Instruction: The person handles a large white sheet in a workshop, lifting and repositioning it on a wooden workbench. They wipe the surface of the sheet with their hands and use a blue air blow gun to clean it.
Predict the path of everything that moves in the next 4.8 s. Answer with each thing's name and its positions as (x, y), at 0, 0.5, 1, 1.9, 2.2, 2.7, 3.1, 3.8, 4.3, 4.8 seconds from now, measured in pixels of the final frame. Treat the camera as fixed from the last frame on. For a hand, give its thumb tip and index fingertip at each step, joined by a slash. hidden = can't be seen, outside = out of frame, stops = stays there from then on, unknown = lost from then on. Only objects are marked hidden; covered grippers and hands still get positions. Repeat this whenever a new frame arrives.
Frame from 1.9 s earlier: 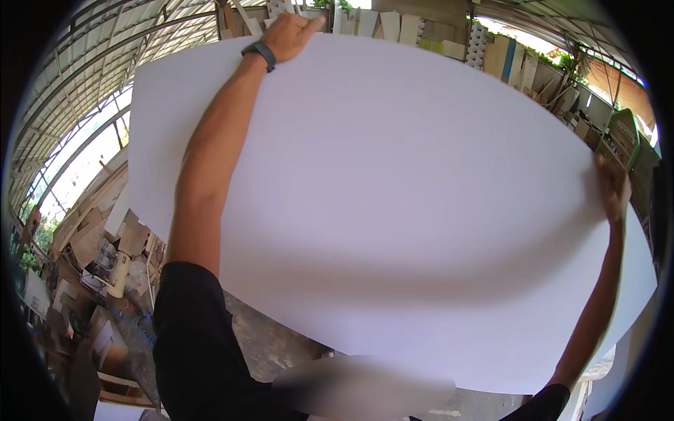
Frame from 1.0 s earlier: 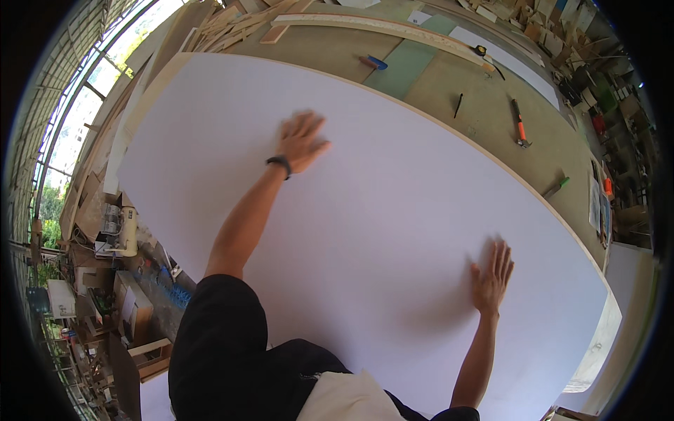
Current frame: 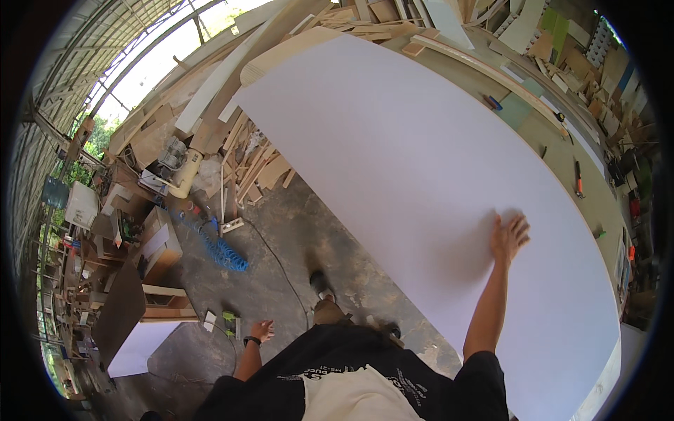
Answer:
left hand: (271, 320)/(272, 323) (229, 238)/(233, 238) (206, 222)/(209, 226) (191, 210)/(197, 213) (142, 155)/(143, 153) (166, 192)/(176, 197) (142, 150)/(145, 148) (144, 208)/(154, 198) (237, 277)/(244, 278) (222, 296)/(228, 296)
right hand: (498, 217)/(520, 216) (285, 166)/(297, 145) (317, 126)/(334, 111) (234, 112)/(248, 105) (187, 126)/(167, 139) (164, 142)/(168, 146) (204, 164)/(205, 176) (211, 168)/(211, 171) (237, 182)/(244, 182) (217, 191)/(217, 191)

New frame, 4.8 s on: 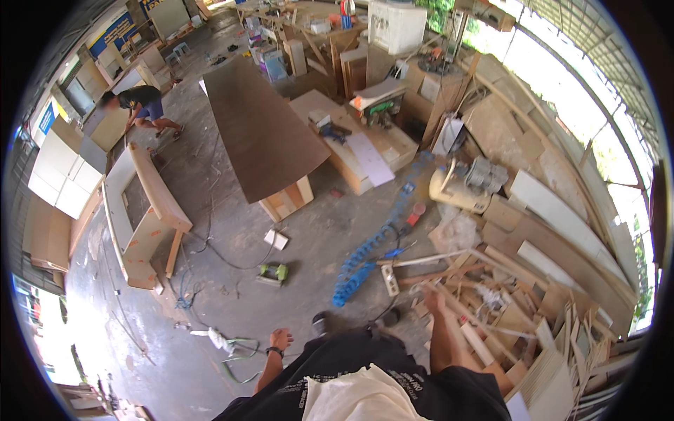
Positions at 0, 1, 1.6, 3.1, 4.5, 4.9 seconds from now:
blue air blow gun with coiled hose: (394, 254) (394, 254) (390, 246) outside outside outside
left hand: (286, 327)/(288, 329) (240, 368)/(242, 371) (256, 347)/(256, 351) outside outside outside
right hand: (424, 293)/(426, 289) (381, 285)/(378, 288) (380, 255)/(382, 259) outside outside outside

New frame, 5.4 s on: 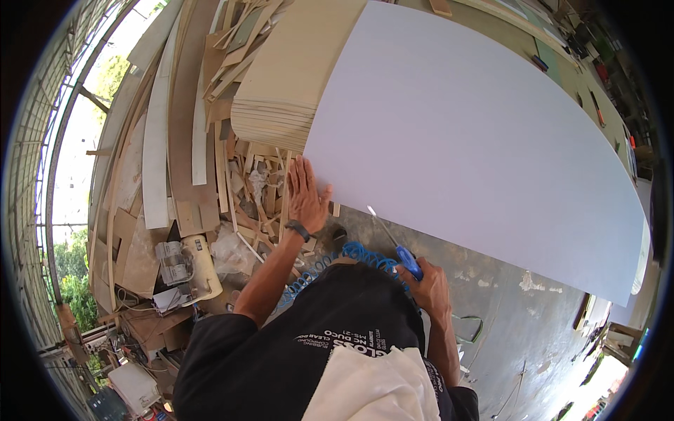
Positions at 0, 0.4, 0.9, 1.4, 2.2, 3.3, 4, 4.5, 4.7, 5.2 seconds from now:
blue air blow gun with coiled hose: (406, 259) (431, 259) (476, 248) (456, 228) (463, 171) (494, 324) (513, 324) (470, 300) (492, 289) (541, 287)
left hand: (333, 187)/(306, 161) (327, 184)/(289, 171) (440, 212)/(439, 175) (383, 75)/(353, 61) (460, 76)/(465, 58) (514, 206)/(526, 178) (531, 294)/(546, 283) (346, 146)/(313, 131) (315, 148)/(281, 145) (561, 239)/(570, 219)
right hand: (401, 268)/(415, 273) (419, 266)/(431, 270) (467, 254)/(468, 264) (454, 239)/(463, 252) (453, 174)/(460, 193) (481, 320)/(473, 322) (510, 328)/(505, 328) (470, 309)/(477, 307) (491, 298)/(494, 300) (536, 286)/(529, 294)

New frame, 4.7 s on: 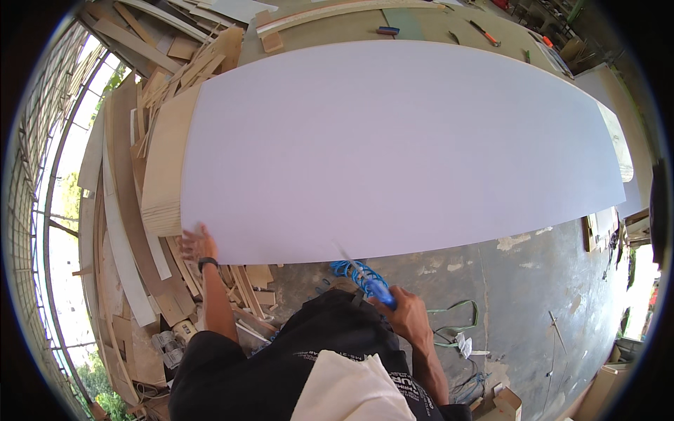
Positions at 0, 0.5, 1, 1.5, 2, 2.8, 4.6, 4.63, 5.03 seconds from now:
blue air blow gun with coiled hose: (376, 288) (457, 258) (455, 229) (488, 221) (512, 204) (466, 215) (555, 276) (561, 274) (569, 234)
left hand: (202, 224)/(181, 231) (470, 190)/(475, 162) (369, 67)/(349, 53) (407, 61)/(390, 45) (505, 111)/(504, 95) (395, 123)/(385, 100) (566, 223)/(571, 207) (562, 219)/(565, 201) (443, 122)/(418, 108)
right hand: (375, 299)/(390, 298) (444, 261)/(447, 272) (442, 232)/(446, 246) (478, 223)/(478, 232) (505, 211)/(503, 216) (460, 222)/(472, 231) (553, 277)/(549, 280) (555, 274)/(550, 277) (562, 240)/(558, 246)

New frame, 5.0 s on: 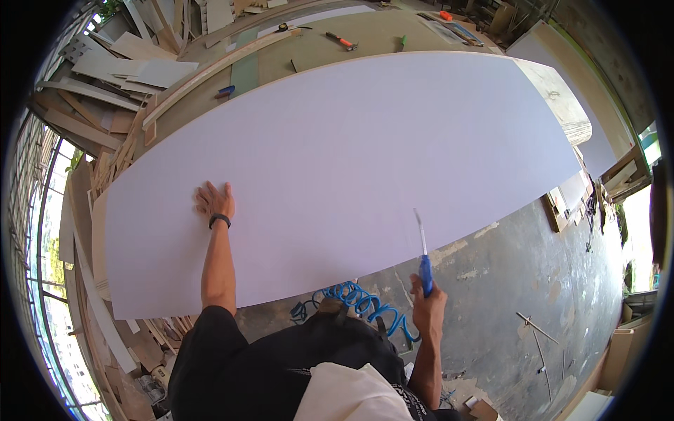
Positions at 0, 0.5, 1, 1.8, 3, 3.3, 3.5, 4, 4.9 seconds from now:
blue air blow gun with coiled hose: (425, 269) (415, 200) (408, 189) (495, 264) (514, 208) (522, 197) (532, 193) (542, 233) (563, 234)
left hand: (239, 183)/(217, 178) (369, 156)/(364, 133) (336, 96)/(322, 82) (481, 198)/(485, 170) (358, 81)/(332, 74) (445, 76)/(430, 61) (512, 128)/(510, 113) (498, 141)/(489, 116) (551, 183)/(552, 166)
right hand: (404, 284)/(409, 289) (404, 207)/(412, 223) (395, 198)/(399, 210) (486, 270)/(482, 273) (511, 210)/(511, 219) (517, 197)/(515, 208) (527, 193)/(522, 206) (537, 238)/(533, 241) (563, 234)/(556, 242)

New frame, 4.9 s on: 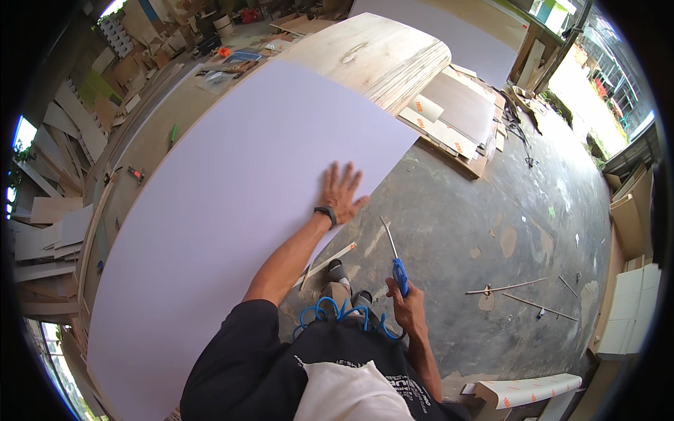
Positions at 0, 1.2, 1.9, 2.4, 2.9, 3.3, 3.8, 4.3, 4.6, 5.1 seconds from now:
blue air blow gun with coiled hose: (400, 274) (394, 164) (375, 164) (365, 181) (344, 192) (367, 195) (423, 222) (378, 263) (315, 331) (261, 408)
left hand: (366, 198)/(360, 171) (269, 88)/(254, 83) (314, 81)/(307, 69) (180, 154)/(164, 157) (331, 142)/(330, 124) (188, 179)/(172, 181) (401, 178)/(394, 154) (246, 304)/(222, 310) (319, 374)/(321, 374) (370, 414)/(373, 412)
right hand: (393, 279)/(394, 288) (378, 173)/(381, 193) (362, 172)/(362, 187) (353, 192)/(356, 196) (336, 198)/(342, 208) (358, 205)/(364, 214) (414, 229)/(414, 245) (375, 284)/(380, 285) (323, 348)/(321, 337) (266, 419)/(261, 409)

